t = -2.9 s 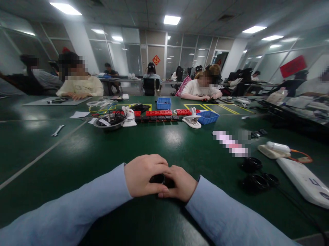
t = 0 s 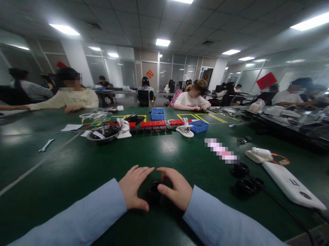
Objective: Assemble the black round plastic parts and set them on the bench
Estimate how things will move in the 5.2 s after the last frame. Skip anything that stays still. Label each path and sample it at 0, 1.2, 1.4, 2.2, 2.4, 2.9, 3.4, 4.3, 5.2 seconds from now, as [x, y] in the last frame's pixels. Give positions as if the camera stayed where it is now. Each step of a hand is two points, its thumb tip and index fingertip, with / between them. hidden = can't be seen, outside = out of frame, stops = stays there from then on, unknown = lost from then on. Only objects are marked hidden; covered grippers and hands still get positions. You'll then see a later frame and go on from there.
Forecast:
black round plastic cap: [155, 187] [147, 177] [146, 179] [146, 181] [151, 180] [153, 179] [151, 184] [154, 181] [149, 185]
black round plastic base with neck: [155, 194] hidden hidden hidden [146, 184] [146, 185] [145, 184] hidden hidden
left hand: [151, 211]/[154, 170] [149, 184]/[154, 174] [150, 186]/[155, 175] [151, 186]/[157, 175] [154, 192]/[157, 175] [155, 193]/[157, 176] [152, 193]/[155, 181] [153, 194]/[157, 180] [152, 193]/[157, 179]
right hand: [155, 189]/[156, 171] [149, 179]/[147, 173] [150, 182]/[147, 178] [146, 193]/[147, 197] [149, 181]/[147, 174] [149, 181]/[154, 175] [152, 189]/[148, 184] [146, 185]/[150, 172] [154, 190]/[146, 184]

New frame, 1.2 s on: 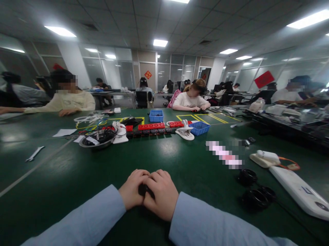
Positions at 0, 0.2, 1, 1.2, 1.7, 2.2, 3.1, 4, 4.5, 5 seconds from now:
black round plastic cap: [143, 189] [143, 192] [142, 195] [149, 194] [150, 192] [149, 197] [152, 195] [146, 200] [151, 194] [149, 197]
left hand: [147, 196]/[152, 185] [148, 198]/[153, 186] [149, 200]/[155, 185] [152, 206]/[155, 186] [153, 208]/[155, 187] [150, 207]/[153, 193] [151, 209]/[156, 191] [150, 208]/[155, 191] [153, 208]/[155, 192] [153, 213]/[158, 189]
right hand: [146, 193]/[144, 185] [147, 197]/[143, 192] [142, 213]/[143, 217] [146, 197]/[143, 188] [146, 196]/[152, 188] [150, 206]/[145, 199] [142, 202]/[147, 186] [152, 208]/[142, 201] [144, 196]/[143, 184] [152, 201]/[144, 197]

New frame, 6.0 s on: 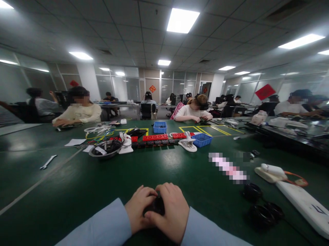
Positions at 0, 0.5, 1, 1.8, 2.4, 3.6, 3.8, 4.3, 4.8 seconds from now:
black round plastic cap: [158, 206] [155, 209] [150, 214] [157, 208] [151, 215] [158, 200] [155, 203] [148, 208] [157, 203]
black round plastic base with neck: [149, 210] [147, 212] [148, 213] [148, 214] [146, 218] [150, 208] stops
left hand: [156, 224]/[160, 203] [154, 221]/[161, 201] [150, 218]/[158, 202] [154, 223]/[162, 206] [151, 224]/[160, 208] [156, 214]/[158, 200] [155, 214]/[159, 199] [159, 219]/[159, 200] [155, 217]/[157, 201]
right hand: [149, 214]/[154, 196] [155, 216]/[152, 205] [151, 224]/[146, 208] [147, 212]/[155, 201] [157, 215]/[148, 210] [154, 204]/[155, 196] [158, 207]/[151, 199] [159, 206]/[153, 219] [152, 210]/[155, 187]

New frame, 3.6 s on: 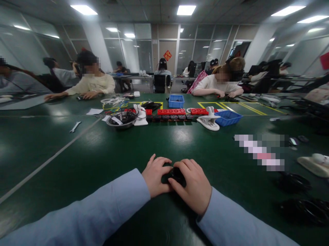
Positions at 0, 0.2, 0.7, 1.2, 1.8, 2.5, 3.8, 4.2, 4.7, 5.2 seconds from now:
black round plastic cap: [176, 175] [173, 177] [167, 180] [176, 178] [175, 177] [167, 181] [169, 181] [179, 178] [178, 175] [176, 177]
right hand: [172, 178]/[173, 170] [176, 181]/[169, 173] [178, 181]/[172, 191] [170, 183]/[174, 163] [173, 179]/[170, 172] [177, 185]/[168, 190] [176, 188]/[165, 182] [176, 180]/[173, 163] [171, 178]/[177, 170] [177, 180]/[172, 174]

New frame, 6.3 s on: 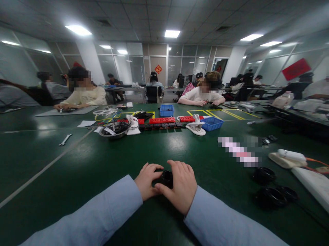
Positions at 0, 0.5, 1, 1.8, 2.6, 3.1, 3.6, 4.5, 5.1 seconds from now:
black round plastic cap: [167, 178] [161, 182] [164, 178] [163, 181] [168, 178] [166, 178] [164, 180] [171, 169] [193, 168]
black round plastic base with neck: [157, 182] [155, 184] [156, 183] [156, 183] [157, 183] [156, 183] [156, 183] [161, 182] [165, 181]
right hand: [159, 182]/[166, 164] [167, 188]/[156, 179] [168, 184]/[159, 171] [168, 186]/[157, 177] [163, 180]/[164, 167] [162, 182]/[165, 174] [167, 185]/[160, 178] [169, 175]/[168, 162] [191, 172]/[187, 159]

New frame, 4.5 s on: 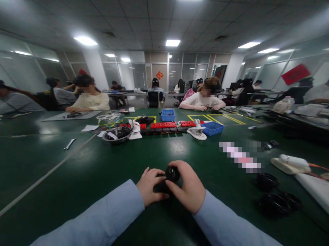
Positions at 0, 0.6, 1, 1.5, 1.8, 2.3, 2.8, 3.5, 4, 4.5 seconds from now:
black round plastic cap: [173, 174] [194, 173] [190, 184] stops
black round plastic base with neck: [163, 187] [167, 186] [167, 186] [169, 186] [169, 186] [168, 184] [168, 184] [171, 183] [171, 183] [164, 178]
left hand: [167, 197]/[169, 180] [167, 197]/[170, 181] [166, 197]/[169, 180] [169, 196]/[165, 162] [170, 200]/[170, 161] [169, 194]/[174, 176] [170, 191]/[173, 181] [175, 190]/[169, 180] [175, 189]/[168, 180] [167, 183]/[160, 175]
right hand: [171, 180]/[170, 167] [192, 177]/[188, 164] [188, 192]/[184, 173] [181, 189]/[184, 167] [181, 192]/[183, 169] [181, 193]/[182, 172] [182, 192]/[182, 174] [181, 192]/[182, 176] stops

